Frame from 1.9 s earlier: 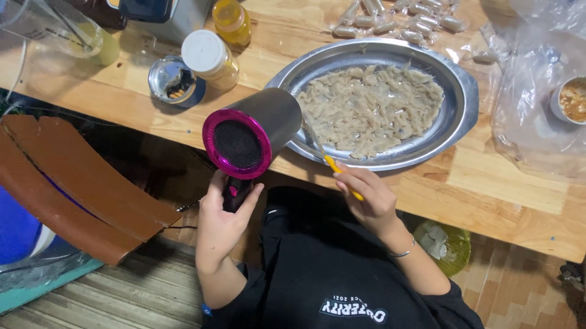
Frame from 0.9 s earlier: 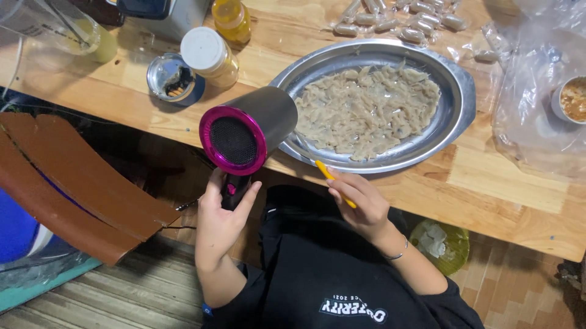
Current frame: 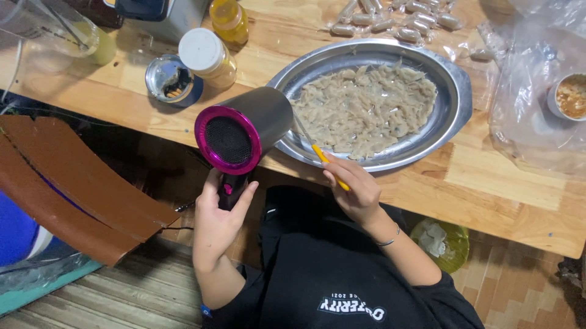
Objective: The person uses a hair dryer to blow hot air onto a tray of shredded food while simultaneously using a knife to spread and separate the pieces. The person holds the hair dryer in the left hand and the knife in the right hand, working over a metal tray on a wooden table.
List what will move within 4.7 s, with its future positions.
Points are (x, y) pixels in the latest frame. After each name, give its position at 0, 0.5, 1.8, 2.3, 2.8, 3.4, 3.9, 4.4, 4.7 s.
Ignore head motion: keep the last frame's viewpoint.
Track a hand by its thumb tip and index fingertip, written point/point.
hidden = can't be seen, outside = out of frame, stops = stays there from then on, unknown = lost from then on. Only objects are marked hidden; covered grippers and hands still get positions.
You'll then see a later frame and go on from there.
yellow-handled knife: (318, 151) (320, 156) (311, 164) (318, 146) (327, 137) (326, 149) (339, 144) (349, 135) (347, 136)
right hand: (325, 171)/(322, 165) (328, 181)/(326, 175) (321, 189)/(319, 182) (327, 165)/(324, 160) (334, 155)/(332, 150) (334, 163)/(331, 159) (355, 162)/(352, 157) (367, 148)/(366, 147) (361, 146)/(359, 143)

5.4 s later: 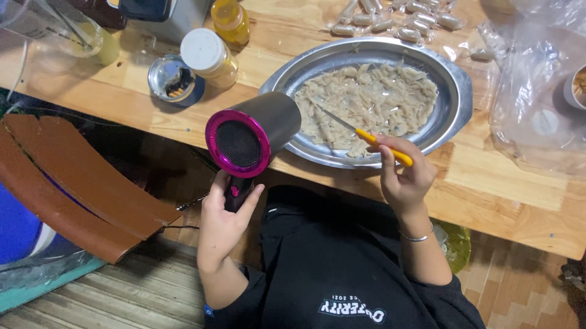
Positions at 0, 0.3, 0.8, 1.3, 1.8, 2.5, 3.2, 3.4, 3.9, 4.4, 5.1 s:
yellow-handled knife: (362, 134) (342, 126) (350, 141) (358, 133) (368, 122) (373, 122) (367, 127) (356, 126) (360, 122) (340, 147) (343, 145)
right hand: (381, 144)/(379, 142) (352, 136)/(352, 133) (361, 154)/(359, 153) (374, 144)/(371, 143) (388, 129)/(385, 127) (395, 125)/(391, 126) (389, 130)/(384, 132) (369, 133)/(368, 132) (374, 140)/(371, 135) (348, 175)/(347, 169) (348, 173)/(348, 168)

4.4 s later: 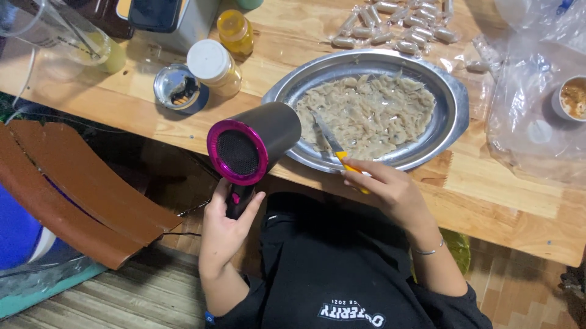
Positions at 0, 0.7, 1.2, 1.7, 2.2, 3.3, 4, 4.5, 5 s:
black and magenta hair dryer: (253, 147) (249, 146) (244, 145) (241, 147) (243, 147) (241, 146) (235, 147) stops
yellow-handled knife: (341, 154) (343, 151) (350, 152) (354, 158) (348, 161) (334, 177) (334, 182) (344, 170) (335, 181)
left hand: (261, 194)/(244, 179) (260, 193)/(241, 174) (258, 194)/(239, 176) (255, 195)/(234, 173) (257, 194)/(237, 173) (256, 193)/(235, 170) (253, 196)/(232, 176) (251, 198)/(238, 180) (251, 198)/(238, 182)
right hand: (348, 180)/(348, 175) (348, 179)/(349, 173) (357, 177)/(351, 170) (359, 188)/(353, 181) (352, 191)/(346, 184) (340, 202)/(335, 198) (338, 212)/(334, 203) (346, 200)/(346, 188) (341, 212)/(340, 203)

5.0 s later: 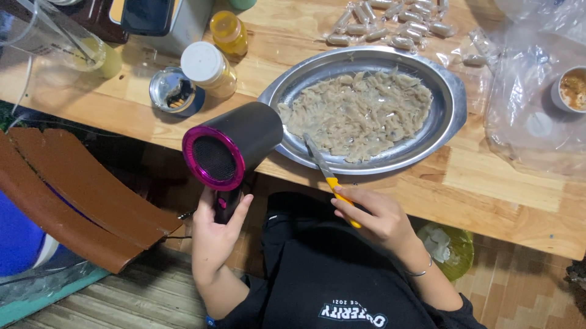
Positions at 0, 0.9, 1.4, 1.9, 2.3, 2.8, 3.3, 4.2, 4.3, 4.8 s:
yellow-handled knife: (331, 180) (357, 170) (356, 168) (364, 180) (362, 186) (368, 182) (359, 182) (363, 178) (357, 180) (369, 178)
right hand: (337, 211)/(336, 201) (363, 202)/(360, 188) (361, 197)/(359, 186) (378, 202)/(373, 197) (378, 206)/(372, 202) (387, 207)/(380, 201) (375, 201)/(369, 198) (381, 194)/(376, 190) (376, 196)/(371, 192) (387, 200)/(382, 192)

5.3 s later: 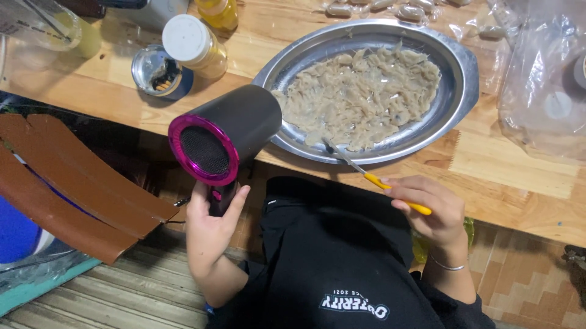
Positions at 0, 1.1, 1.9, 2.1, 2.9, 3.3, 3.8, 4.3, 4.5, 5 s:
black and magenta hair dryer: (223, 140) (224, 140) (284, 136) (302, 137) (298, 137) (285, 136) (263, 137) stops
yellow-handled knife: (373, 178) (401, 138) (415, 152) (426, 142) (433, 135) (442, 154) (443, 144) (434, 135) stops
left hand: (245, 189)/(224, 171) (246, 193)/(228, 173) (283, 186)/(268, 165) (293, 186)/(280, 159) (293, 185)/(278, 168) (283, 187)/(267, 162) (271, 189)/(255, 168) (271, 186)/(257, 168) (273, 186)/(259, 164) (272, 186)/(255, 159)
right hand: (393, 200)/(384, 193) (445, 138)/(435, 140) (439, 178)/(440, 168) (465, 161)/(460, 156) (476, 145)/(466, 142) (483, 185)/(480, 175) (492, 154)/(476, 153) (479, 137)/(462, 141) (474, 136)/(458, 141) (472, 136)/(460, 139)

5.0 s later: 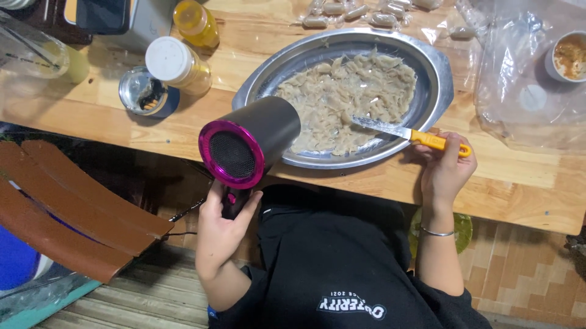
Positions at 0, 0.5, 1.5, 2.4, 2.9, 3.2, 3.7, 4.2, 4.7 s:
black and magenta hair dryer: (248, 146) (245, 148) (251, 150) (250, 149) (251, 150) (248, 150) (258, 150) (265, 150) (260, 150)
yellow-handled knife: (413, 135) (416, 131) (401, 51) (424, 62) (421, 69) (439, 69) (438, 54) (436, 47) (450, 40)
left hand: (259, 196)/(240, 171) (256, 197)/(237, 172) (259, 200)/(244, 180) (258, 200)/(243, 180) (258, 200)/(244, 183) (256, 201)/(242, 182) (263, 200)/(248, 181) (267, 199)/(252, 178) (264, 200)/(249, 184)
right hand: (452, 133)/(441, 137) (454, 130)/(444, 134) (444, 28)/(433, 37) (458, 61)/(455, 60) (449, 77)/(447, 73) (478, 62)/(483, 64) (475, 49)/(482, 47) (466, 34)/(473, 43) (497, 17)/(493, 28)

